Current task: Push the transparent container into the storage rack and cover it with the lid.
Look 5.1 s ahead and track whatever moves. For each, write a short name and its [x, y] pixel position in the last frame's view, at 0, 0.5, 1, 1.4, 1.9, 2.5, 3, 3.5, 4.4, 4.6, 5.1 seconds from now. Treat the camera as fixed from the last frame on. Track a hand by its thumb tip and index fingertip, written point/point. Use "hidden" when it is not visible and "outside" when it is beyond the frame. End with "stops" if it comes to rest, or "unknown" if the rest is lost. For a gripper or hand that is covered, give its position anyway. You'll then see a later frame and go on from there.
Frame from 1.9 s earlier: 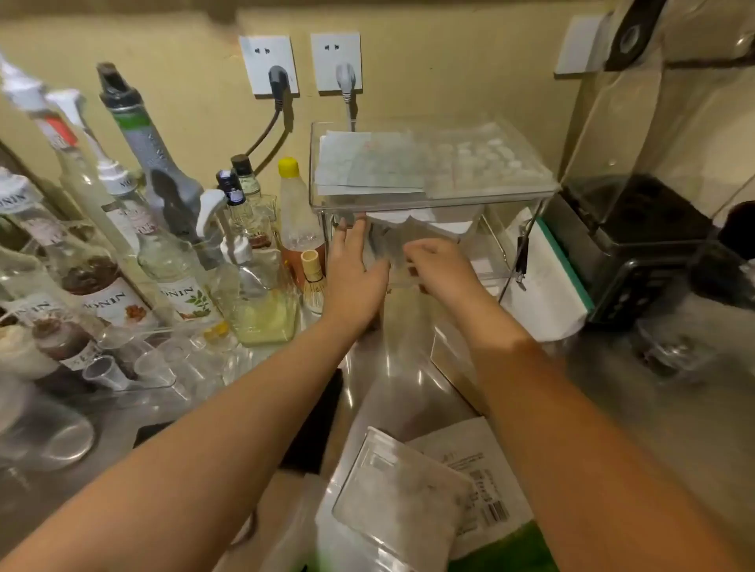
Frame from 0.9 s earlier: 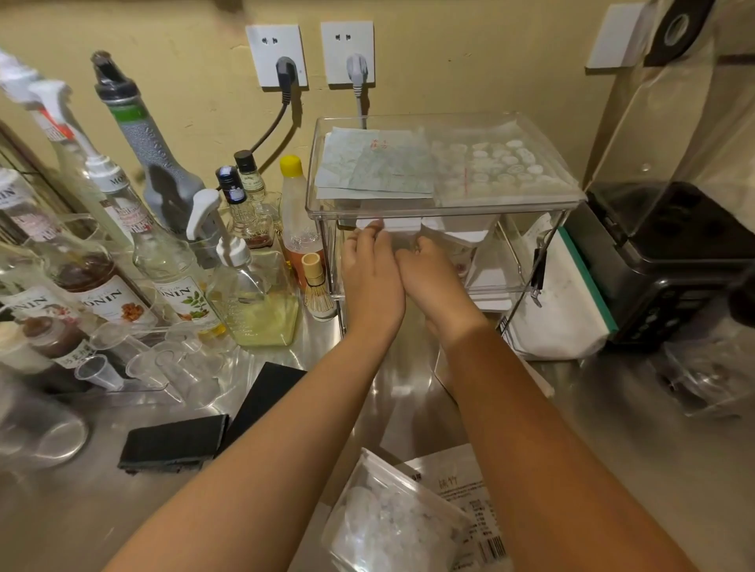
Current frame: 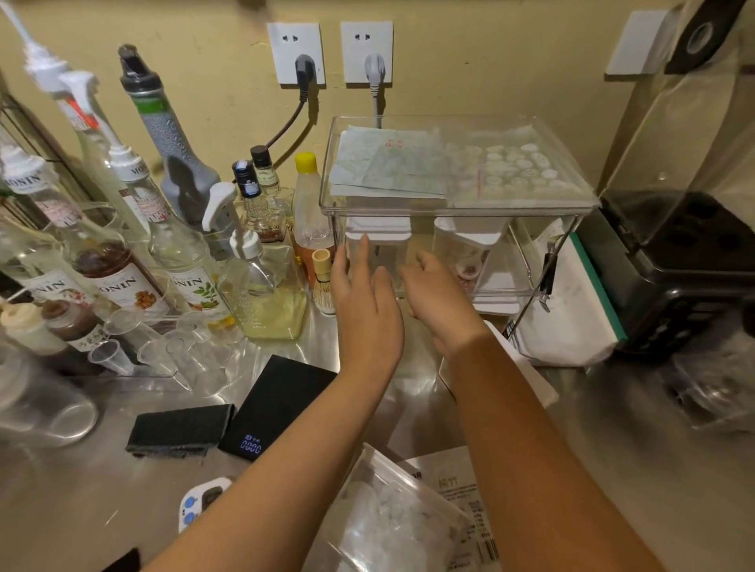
clear white-lidded container with pink bits and scoop: [465, 255] [478, 250] [476, 251] [452, 251] [450, 254] [443, 256] stops
clear white-lidded container with orange powder: [507, 366] [507, 366] [507, 366] [507, 366] [507, 366] [513, 389] [514, 379] [583, 344] [544, 263] [536, 258] [528, 256]
left hand: [378, 267]/[365, 233] [471, 254]/[436, 220] [477, 239]/[436, 215] [456, 252]/[412, 227] [455, 266]/[416, 240] [484, 388]/[476, 378] [498, 394]/[488, 354] [547, 359]/[547, 309] [537, 288]/[536, 251] [515, 280]/[521, 252] [510, 295]/[526, 283]
right hand: [404, 268]/[403, 262] [476, 257]/[478, 261] [475, 249]/[480, 236] [462, 253]/[455, 235] [460, 255]/[451, 247] [535, 368]/[527, 372] [530, 370]/[519, 396] [594, 332]/[573, 366] [579, 243]/[570, 255] [570, 253]/[562, 255] [532, 281]/[531, 282]

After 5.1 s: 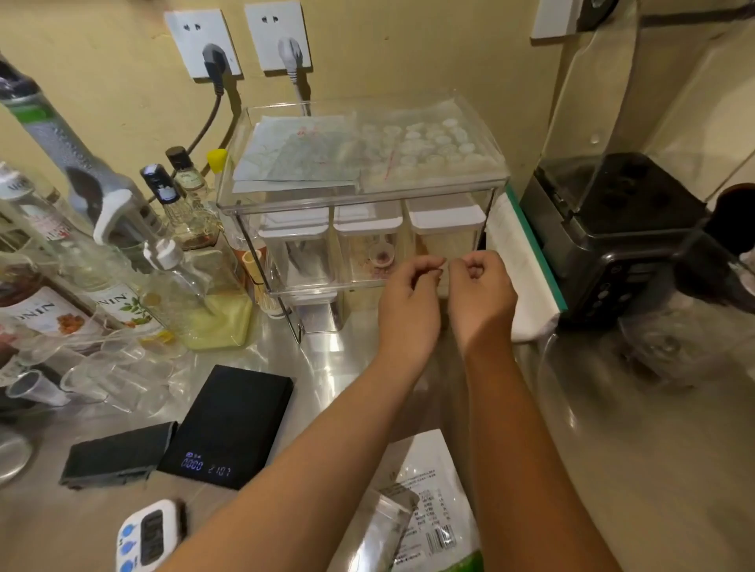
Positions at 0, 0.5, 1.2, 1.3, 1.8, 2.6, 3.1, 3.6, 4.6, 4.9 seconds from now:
clear white-lidded container with white pieces: [377, 531] [377, 531] [377, 531] [377, 531] [377, 531] [351, 504] [359, 436] [388, 374] [380, 325] [377, 311]
left hand: [430, 278]/[448, 264] [425, 252]/[435, 243] [391, 307]/[404, 309] [374, 329]/[389, 335] [316, 458]/[322, 427] [303, 482]/[303, 441] [315, 390]/[336, 385] [350, 335]/[360, 318] [362, 312]/[365, 316] [363, 323]/[366, 350]
right hand: [458, 261]/[456, 262] [454, 251]/[450, 246] [432, 320]/[424, 325] [416, 345]/[409, 351] [380, 456]/[383, 465] [372, 479]/[367, 499] [370, 433]/[396, 395] [380, 382]/[420, 356] [358, 350]/[396, 312] [364, 332]/[390, 295]

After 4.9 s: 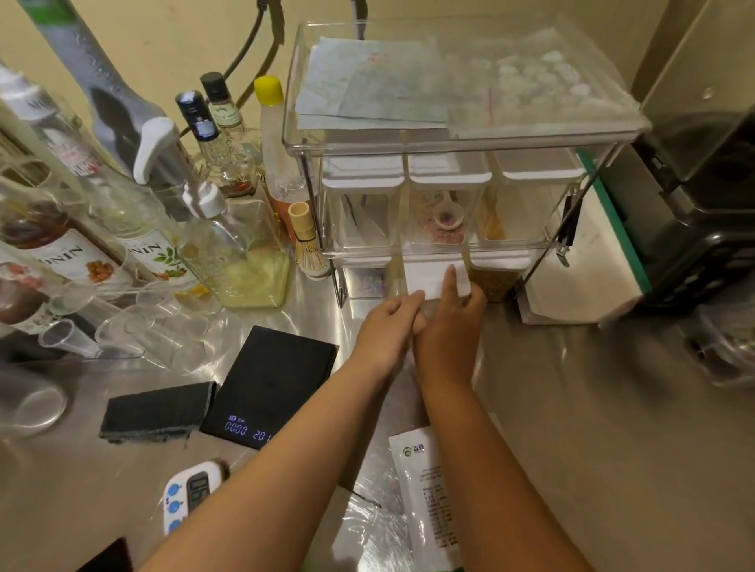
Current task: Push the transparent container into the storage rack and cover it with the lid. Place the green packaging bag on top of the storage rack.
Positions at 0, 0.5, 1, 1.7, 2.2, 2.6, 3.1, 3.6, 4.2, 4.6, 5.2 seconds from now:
green and white packaging bag: [431, 513] [431, 513] [431, 513] [431, 513] [431, 513] [462, 508] [452, 474] [443, 363] [395, 135] [376, 63] [375, 85]
left hand: [425, 294]/[426, 323] [418, 267]/[430, 287] [417, 253]/[424, 288] [420, 359]/[419, 364] [417, 420]/[412, 409] [426, 450]/[412, 416] [403, 431]/[386, 390] [394, 363]/[386, 310] [325, 126]/[325, 52] [334, 43]/[316, 85] [326, 65]/[332, 98]
right hand: [421, 302]/[453, 264] [418, 272]/[452, 243] [411, 269]/[442, 240] [463, 344]/[465, 320] [498, 434]/[510, 418] [499, 464]/[511, 458] [506, 447]/[508, 409] [535, 332]/[530, 277] [505, 151]/[501, 102] [445, 66]/[451, 48] [424, 91]/[422, 120]

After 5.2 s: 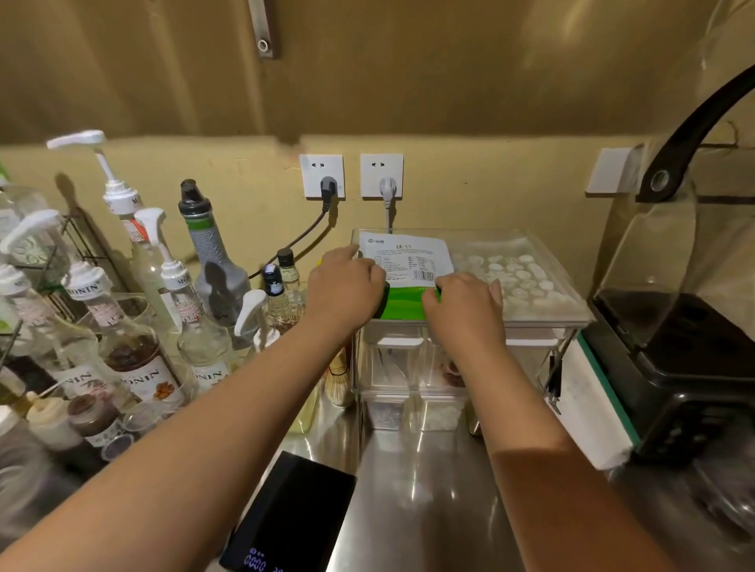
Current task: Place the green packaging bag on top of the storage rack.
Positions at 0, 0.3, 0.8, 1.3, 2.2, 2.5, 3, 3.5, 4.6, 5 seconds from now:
white pouch with green logo: outside outside outside outside outside outside outside [439, 490] [510, 267] [507, 276]
left hand: [374, 266]/[373, 280] [382, 279]/[389, 279] [356, 356]/[366, 324] [322, 570]/[341, 536] outside outside outside [399, 460]/[413, 447] [505, 275]/[479, 287] [502, 286]/[475, 287]
right hand: [439, 286]/[437, 300] [438, 279]/[436, 268] [436, 371]/[424, 353] [373, 548]/[368, 531] outside outside [460, 568]/[478, 534] [480, 533]/[497, 473] [556, 271]/[539, 272] [547, 285]/[529, 277]

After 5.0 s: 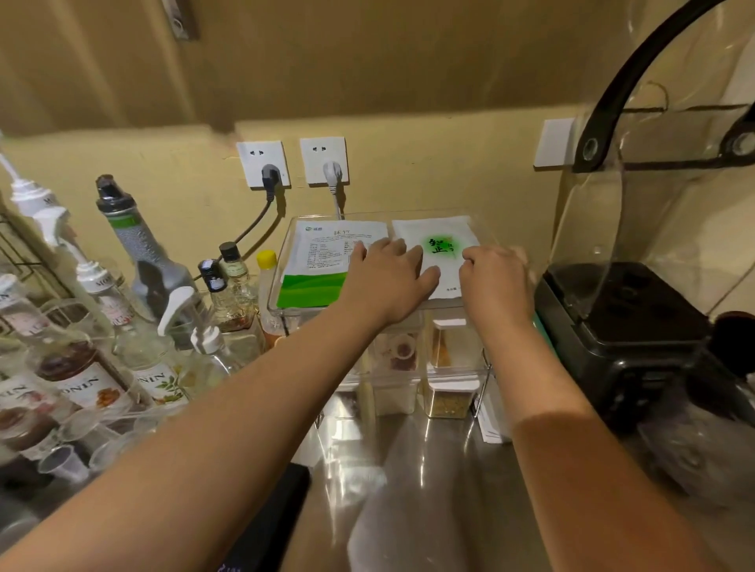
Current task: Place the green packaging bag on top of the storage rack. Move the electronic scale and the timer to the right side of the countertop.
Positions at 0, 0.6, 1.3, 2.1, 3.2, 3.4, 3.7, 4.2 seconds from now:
black electronic scale: [274, 519] [274, 519] [274, 519] [247, 518] [307, 477] [308, 481] [309, 482] [298, 501]
left hand: [433, 266]/[412, 269] [391, 286]/[387, 261] [162, 498]/[177, 460] [198, 514]/[214, 505] [270, 487]/[289, 474] [273, 487]/[294, 470] [273, 482]/[293, 478] [192, 491]/[212, 470]
right hand: [479, 262]/[464, 255] [432, 275]/[424, 253] [272, 500]/[270, 471] [268, 543]/[274, 549] [352, 461]/[334, 480] [347, 471]/[336, 489] [336, 472]/[344, 475] [257, 476]/[261, 465]

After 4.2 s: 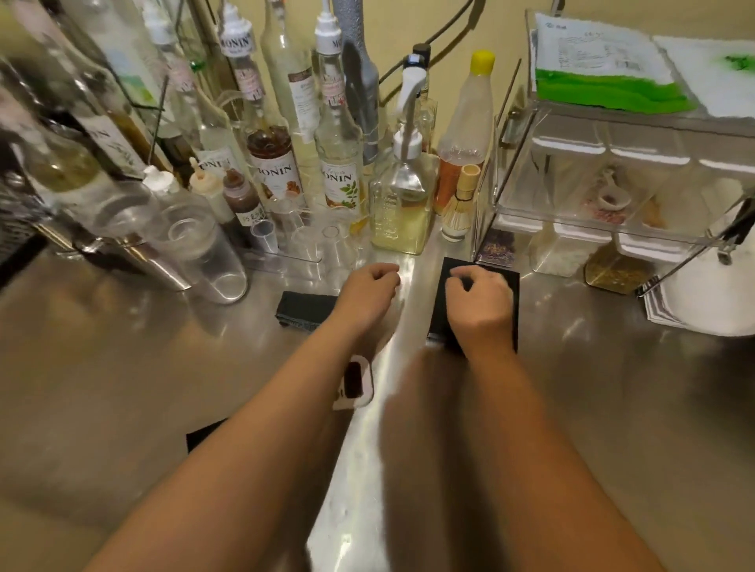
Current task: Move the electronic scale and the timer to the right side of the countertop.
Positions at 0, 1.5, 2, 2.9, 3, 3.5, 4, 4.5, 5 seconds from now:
black mat with white text: [205, 436] [244, 452] [356, 369] [485, 284] [484, 281] [479, 283] [476, 286] [476, 281] [477, 290]
left hand: [393, 276]/[403, 267] [221, 427]/[244, 422] [346, 351]/[361, 307] [446, 275]/[449, 287] [446, 275]/[447, 284] [444, 271]/[440, 273] [440, 271]/[443, 277] [413, 265]/[413, 261] [331, 330]/[336, 327]
right hand: [456, 277]/[451, 272] [261, 396]/[252, 378] [351, 290]/[332, 269] [522, 286]/[522, 280] [521, 282]/[523, 278] [519, 280]/[522, 274] [524, 282]/[519, 282] [522, 277]/[520, 281] [403, 342]/[401, 359]

